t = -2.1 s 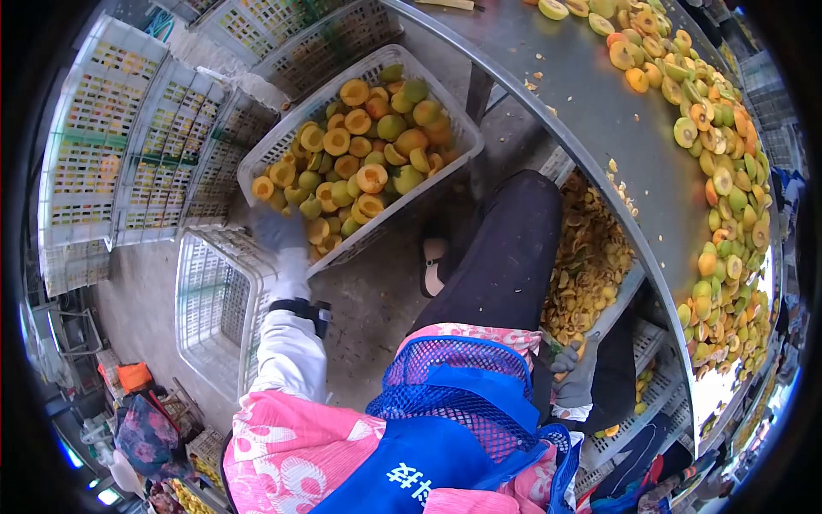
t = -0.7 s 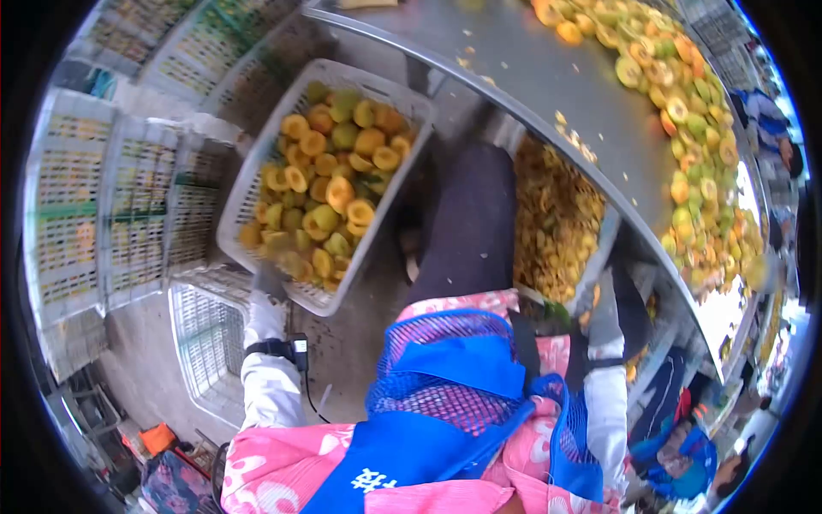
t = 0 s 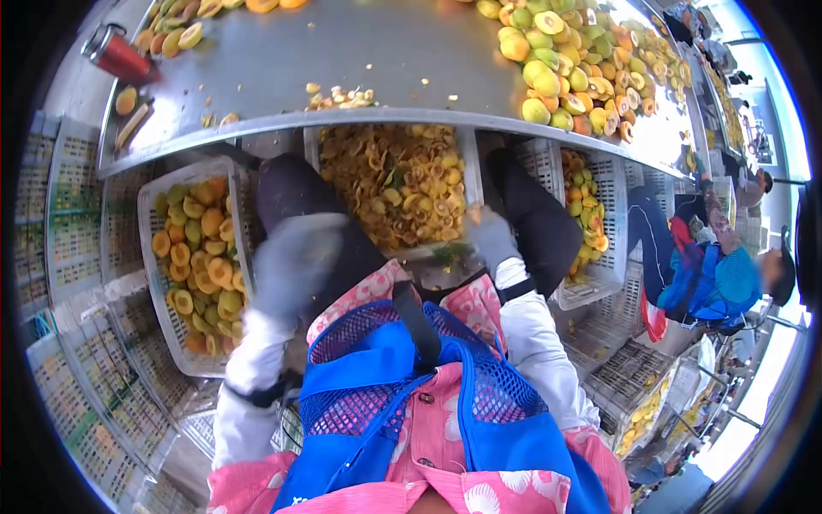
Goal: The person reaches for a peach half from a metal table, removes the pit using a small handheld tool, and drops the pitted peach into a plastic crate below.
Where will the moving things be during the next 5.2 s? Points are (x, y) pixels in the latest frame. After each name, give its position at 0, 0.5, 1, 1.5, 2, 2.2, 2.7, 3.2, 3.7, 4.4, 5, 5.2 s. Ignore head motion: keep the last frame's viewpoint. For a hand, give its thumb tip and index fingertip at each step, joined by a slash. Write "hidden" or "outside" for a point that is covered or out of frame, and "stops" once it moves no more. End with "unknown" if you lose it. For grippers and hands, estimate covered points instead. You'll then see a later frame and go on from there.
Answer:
white plastic crate of pits: (393, 188) (412, 203) (436, 182) (427, 182) stops
small pitting tool: (474, 215) (478, 198) (596, 125) (568, 70) outside outside outside (551, 110) (545, 201) (475, 238) (488, 224) (484, 217)
orange peach half: hidden hidden hidden hidden hidden hidden hidden hidden hidden (467, 198) (488, 211) (482, 200)
left hand: (324, 245)/(328, 224) (432, 185)/(435, 175) (436, 205)/(430, 197) outside outside outside (437, 38)/(439, 14) (450, 67)/(441, 39) (557, 157)/(543, 131) (462, 204)/(468, 185) (483, 180)/(489, 181) (480, 170)/(484, 171)
right hand: (459, 220)/(468, 218) (466, 206)/(466, 207) (581, 114)/(582, 115) (564, 67)/(569, 66) outside outside outside (561, 129)/(552, 114) (528, 227)/(517, 226) (471, 256)/(460, 250) (486, 242)/(479, 243) (475, 231)/(470, 230)

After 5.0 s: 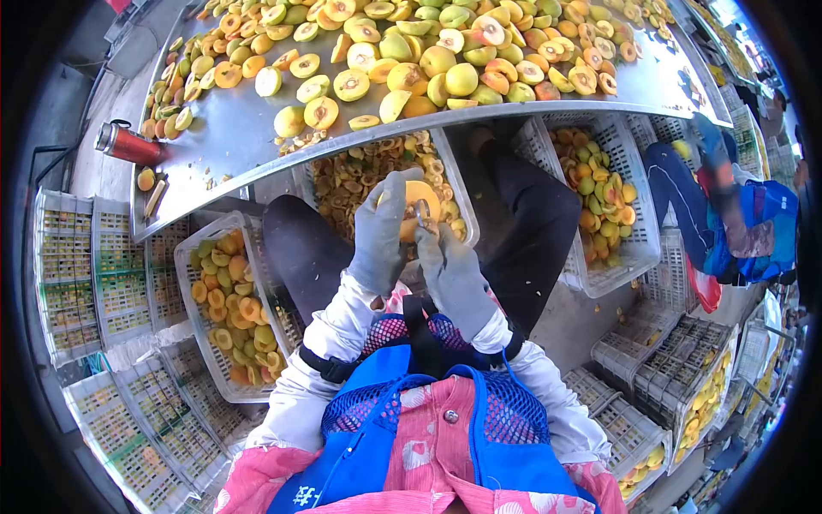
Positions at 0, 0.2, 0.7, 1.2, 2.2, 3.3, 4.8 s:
small pitting tool: (425, 218) (427, 213) (417, 219) (416, 239) (388, 230) (416, 213) (395, 193)
orange peach half: (417, 206) (415, 197) (403, 188) (418, 206) (397, 199) hidden hidden
yellow-green peach half: (289, 122) (289, 122) (289, 122) (289, 122) (289, 122) (291, 109) (402, 174)
left hand: (393, 178)/(418, 177) (399, 169)/(412, 169) (409, 172)/(409, 159) (423, 181)/(441, 194) (365, 178)/(388, 173) (299, 117)/(286, 99) (399, 142)/(420, 151)
right hand: (420, 236)/(427, 240) (414, 229)/(421, 230) (405, 228)/(408, 235) (421, 224)/(412, 268) (393, 225)/(377, 251) (409, 223)/(408, 234) (404, 200)/(399, 248)

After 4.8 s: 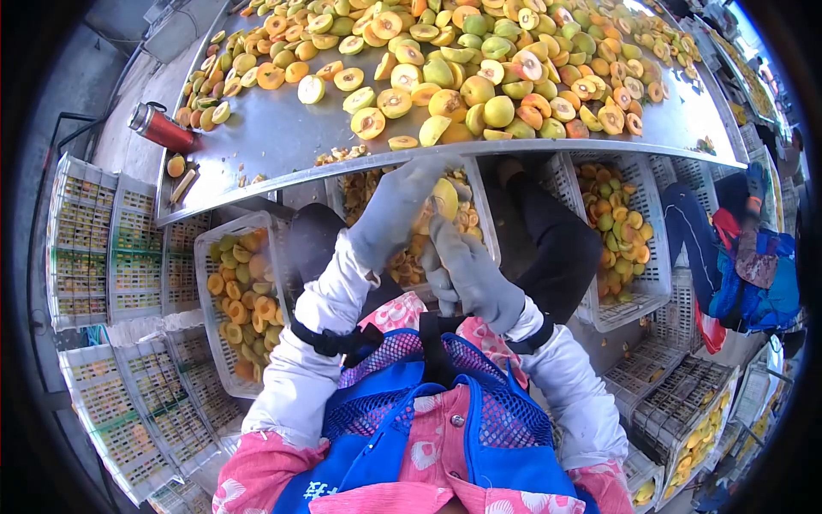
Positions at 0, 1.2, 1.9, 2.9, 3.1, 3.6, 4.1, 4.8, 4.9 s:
small pitting tool: (433, 216) (399, 237) (450, 219) (430, 239) (426, 245) (413, 244) (401, 262) (431, 217) (441, 218)
yellow-green peach half: (443, 199) (340, 211) hidden hidden hidden hidden hidden hidden hidden
orange peach half: (367, 123) (367, 123) (366, 118) (419, 222) (414, 228) (415, 230) (408, 229) hidden hidden
left hand: (443, 169)/(459, 179) (318, 203)/(341, 197) (363, 122)/(346, 120) (375, 186)/(409, 191) (376, 187)/(407, 196) (406, 207)/(417, 193) (380, 201)/(417, 212) (326, 112)/(310, 94) (369, 93)/(354, 66)
right hand: (441, 223)/(431, 267) (409, 216)/(405, 259) (442, 212)/(461, 219) (419, 256)/(438, 247) (413, 263)/(432, 253) (414, 257)/(410, 291) (412, 241)/(406, 291) (424, 222)/(436, 235) (434, 221)/(446, 235)

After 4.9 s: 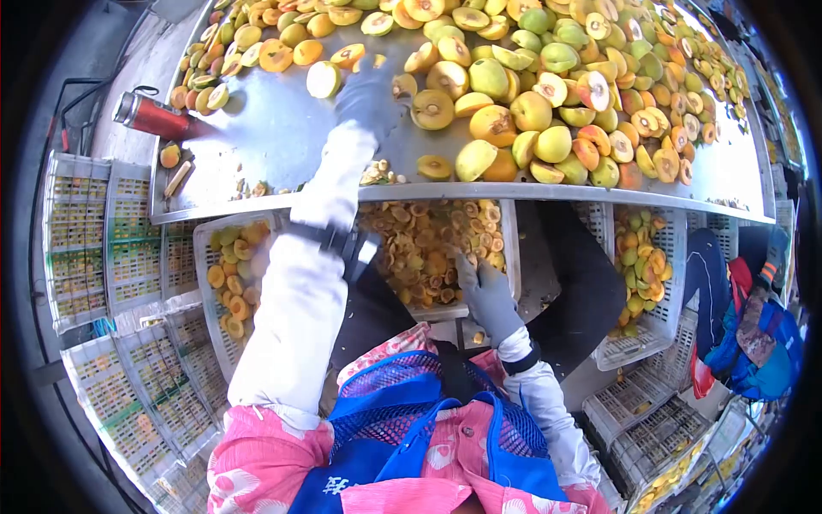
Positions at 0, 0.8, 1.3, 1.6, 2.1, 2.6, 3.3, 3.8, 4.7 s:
small pitting tool: (467, 257) (444, 311) (425, 322) (430, 329) (446, 344) (464, 359) (454, 344) (385, 324) (461, 280)
yellow-green peach half: (403, 86) (428, 283) (418, 324) (426, 308) (435, 294) (476, 307) (482, 295) (408, 256) hidden
left hand: (397, 96)/(381, 59) (438, 286)/(430, 241) (374, 323)/(419, 287) (399, 292)/(434, 275) (464, 297)/(468, 274) (458, 290)/(500, 268) (473, 269)/(493, 287) (366, 231)/(399, 241) (304, 124)/(283, 107)
right hand: (460, 264)/(470, 274) (431, 324)/(448, 311) (415, 345)/(418, 330) (410, 345)/(403, 336) (430, 337)/(418, 371) (485, 334)/(455, 381) (467, 317)/(455, 361) (383, 295)/(387, 338) (460, 290)/(452, 309)

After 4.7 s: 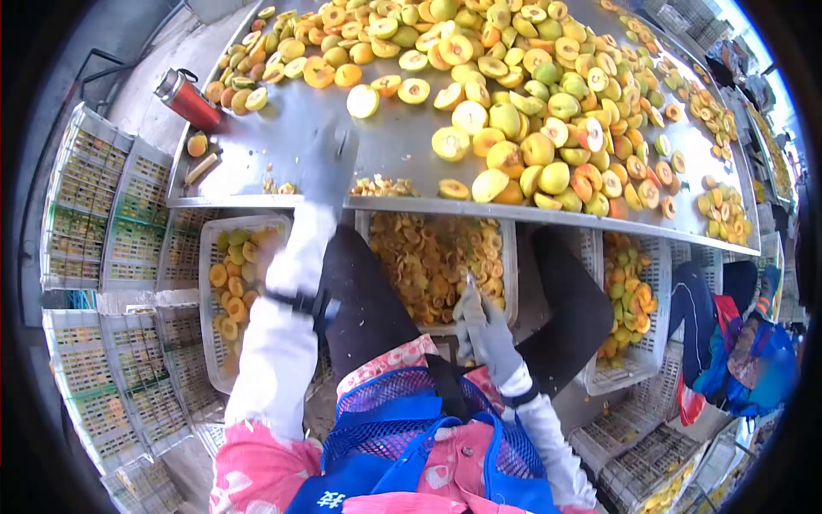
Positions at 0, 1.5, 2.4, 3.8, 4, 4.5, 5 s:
small pitting tool: (471, 287) (486, 304) (477, 345) (466, 292) (465, 281) (482, 319) (465, 318)
pale yellow peach half: (363, 100) (490, 286) (472, 280) (273, 340) hidden hidden hidden
yellow peach half: (450, 143) (450, 143) (450, 143) (450, 143) (450, 143) (459, 149) (440, 267)
left hand: (349, 134)/(332, 116) (469, 262)/(486, 250) (491, 275)/(489, 261) (283, 345)/(267, 343) (281, 274)/(273, 261) (463, 158)/(439, 131) (444, 263)/(451, 247)
right hand: (471, 295)/(461, 314) (471, 309)/(485, 310) (483, 311)/(467, 355) (467, 295)/(457, 318) (449, 289)/(446, 298) (470, 327)/(482, 321) (463, 323)/(480, 314)

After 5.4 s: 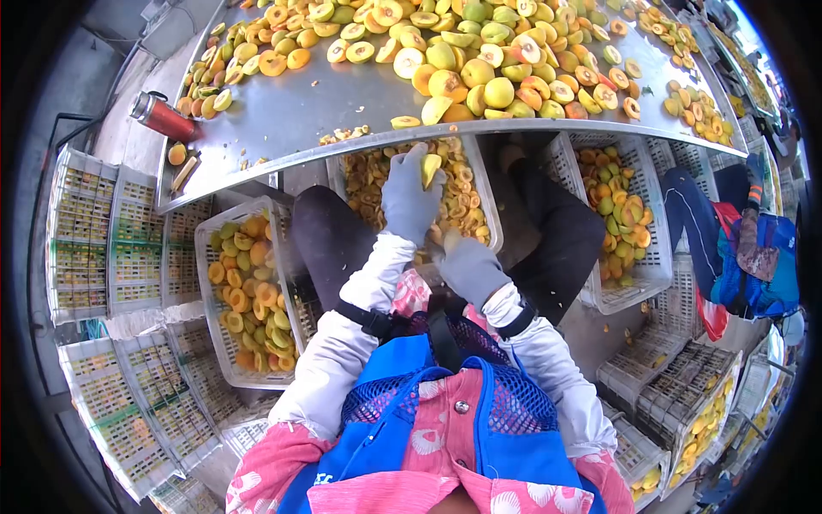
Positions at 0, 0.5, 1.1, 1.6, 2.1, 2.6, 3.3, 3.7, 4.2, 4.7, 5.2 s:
small pitting tool: (438, 239) (449, 233) (443, 209) (444, 204) (441, 202) (438, 210) (439, 213) (451, 224) (406, 228) (401, 203) (435, 189)
yellow peach half: (429, 170) (392, 166) (420, 199) (436, 195) (434, 185) (434, 189) (448, 179) (470, 179) (425, 184) (253, 253) hidden
left hand: (441, 178)/(427, 152) (396, 160)/(393, 152) (396, 172)/(429, 170) (420, 181)/(434, 175) (407, 161)/(436, 161) (421, 156)/(436, 164) (438, 147)/(466, 163) (456, 157)/(467, 164) (401, 179)/(407, 174) (230, 253)/(246, 240) (267, 131)/(261, 115)
right hand: (435, 256)/(452, 245) (450, 241)/(465, 237) (437, 229)/(437, 234) (434, 212)/(446, 190) (437, 220)/(445, 223) (424, 221)/(432, 232) (443, 198)/(441, 244) (451, 200)/(461, 241) (415, 215)/(401, 245) (404, 206)/(408, 239) (441, 193)/(427, 221)

